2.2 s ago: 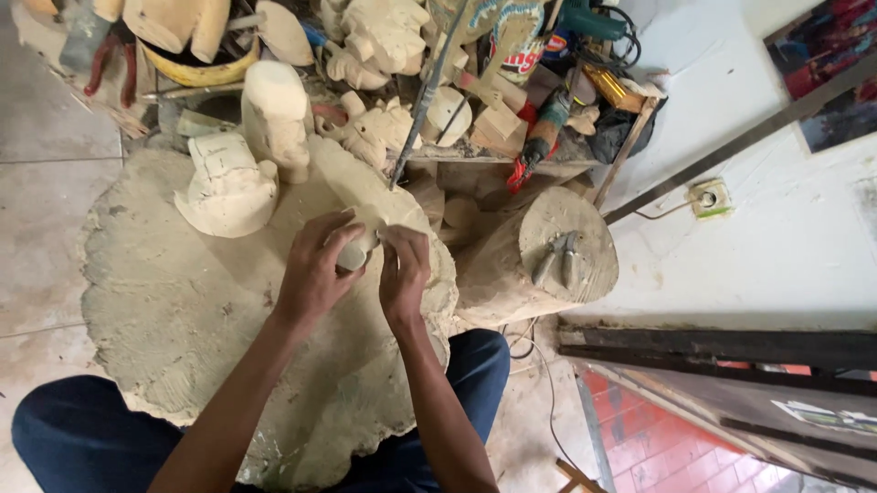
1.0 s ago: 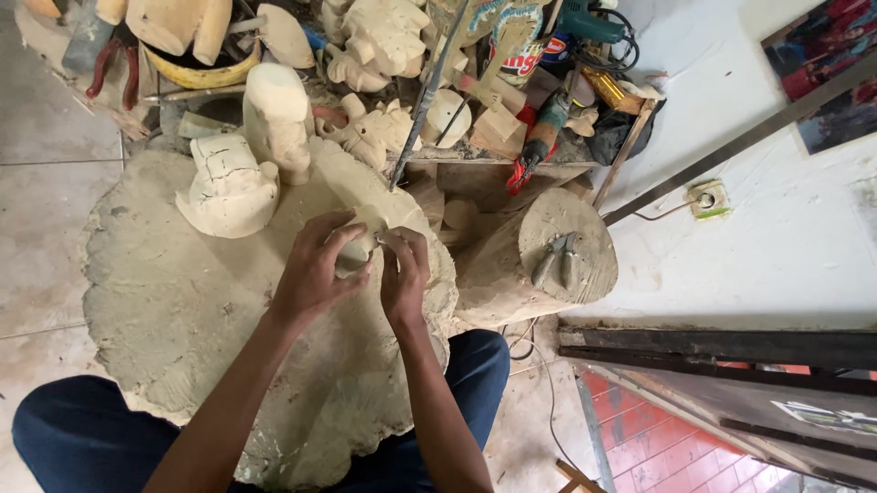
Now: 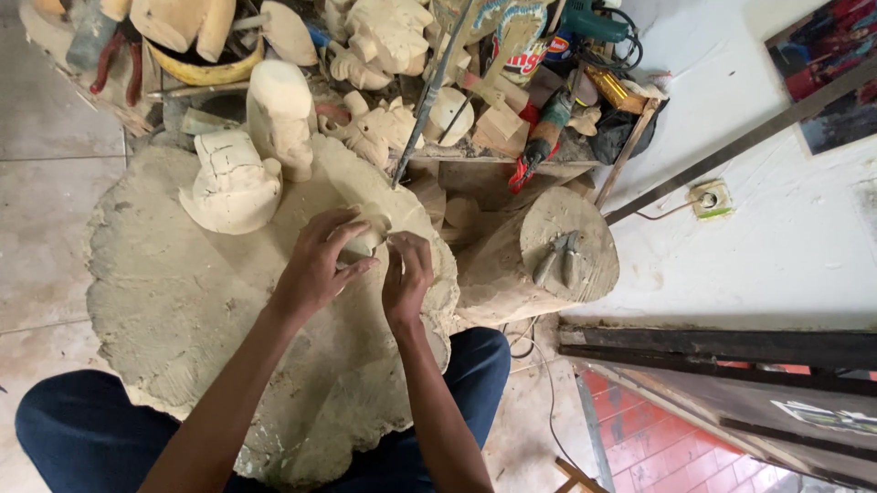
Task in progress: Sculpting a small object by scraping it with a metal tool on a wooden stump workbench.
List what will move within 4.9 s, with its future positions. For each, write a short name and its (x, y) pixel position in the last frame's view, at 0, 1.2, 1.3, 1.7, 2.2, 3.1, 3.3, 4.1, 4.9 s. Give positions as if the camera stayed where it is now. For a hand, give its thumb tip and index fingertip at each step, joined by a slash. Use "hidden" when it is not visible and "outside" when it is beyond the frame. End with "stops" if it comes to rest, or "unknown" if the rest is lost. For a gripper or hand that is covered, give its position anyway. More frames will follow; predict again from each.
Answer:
left hand: (375, 261)/(370, 222) (376, 263)/(354, 223) (377, 261)/(355, 224) (378, 262)/(355, 221) (378, 265)/(353, 225) (377, 264)/(354, 221) (376, 264)/(352, 222) (377, 268)/(354, 226) (367, 280)/(350, 207)

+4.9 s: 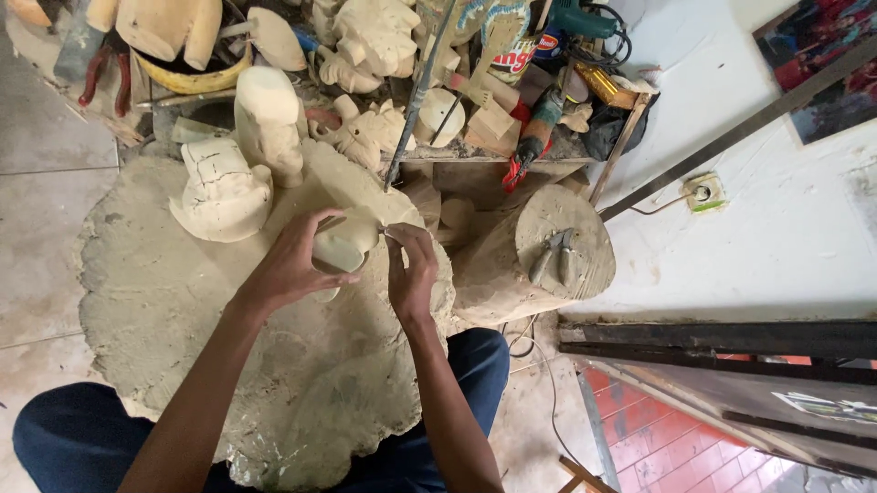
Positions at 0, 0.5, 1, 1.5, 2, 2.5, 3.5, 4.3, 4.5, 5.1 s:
small gray scraping tool: (385, 231) (390, 231) (375, 244) (383, 248) (385, 255) (383, 259) (383, 251) (373, 231) (379, 243) (363, 267)
left hand: (359, 284)/(341, 212) (349, 276)/(356, 217) (351, 285)/(360, 212) (360, 280)/(347, 199) (362, 294)/(347, 207) (373, 297)/(350, 217) (368, 296)/(346, 215) (362, 297)/(330, 211) (357, 300)/(325, 206) (351, 285)/(320, 214)
right hand: (391, 235)/(386, 233) (398, 235)/(391, 232) (378, 246)/(374, 239) (386, 251)/(381, 244) (388, 260)/(383, 255) (386, 263)/(381, 257) (386, 255)/(381, 251) (373, 236)/(365, 232) (382, 247)/(376, 244) (369, 270)/(358, 266)

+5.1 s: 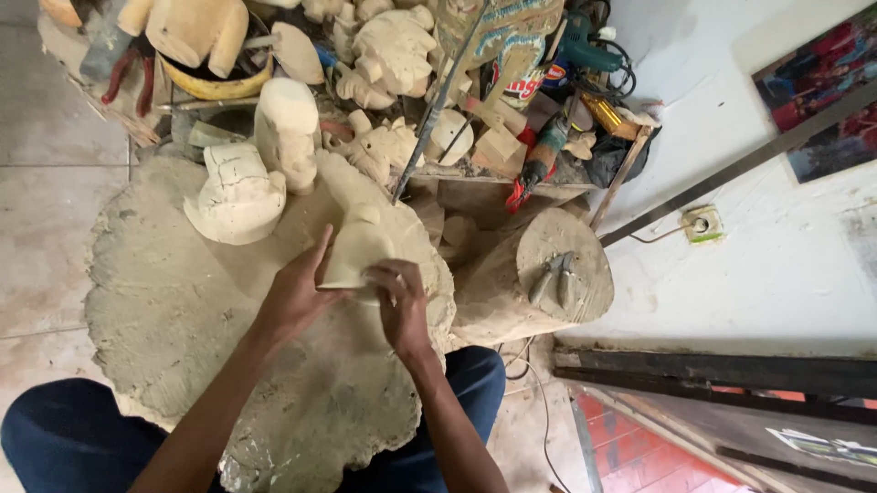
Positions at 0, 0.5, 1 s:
small gray scraping tool: (369, 277) (372, 269) (378, 247)
left hand: (355, 294)/(330, 222) (342, 302)/(357, 228) (357, 308)/(352, 232)
right hand: (374, 280)/(364, 275) (378, 269)/(370, 268) (382, 251)/(377, 239)

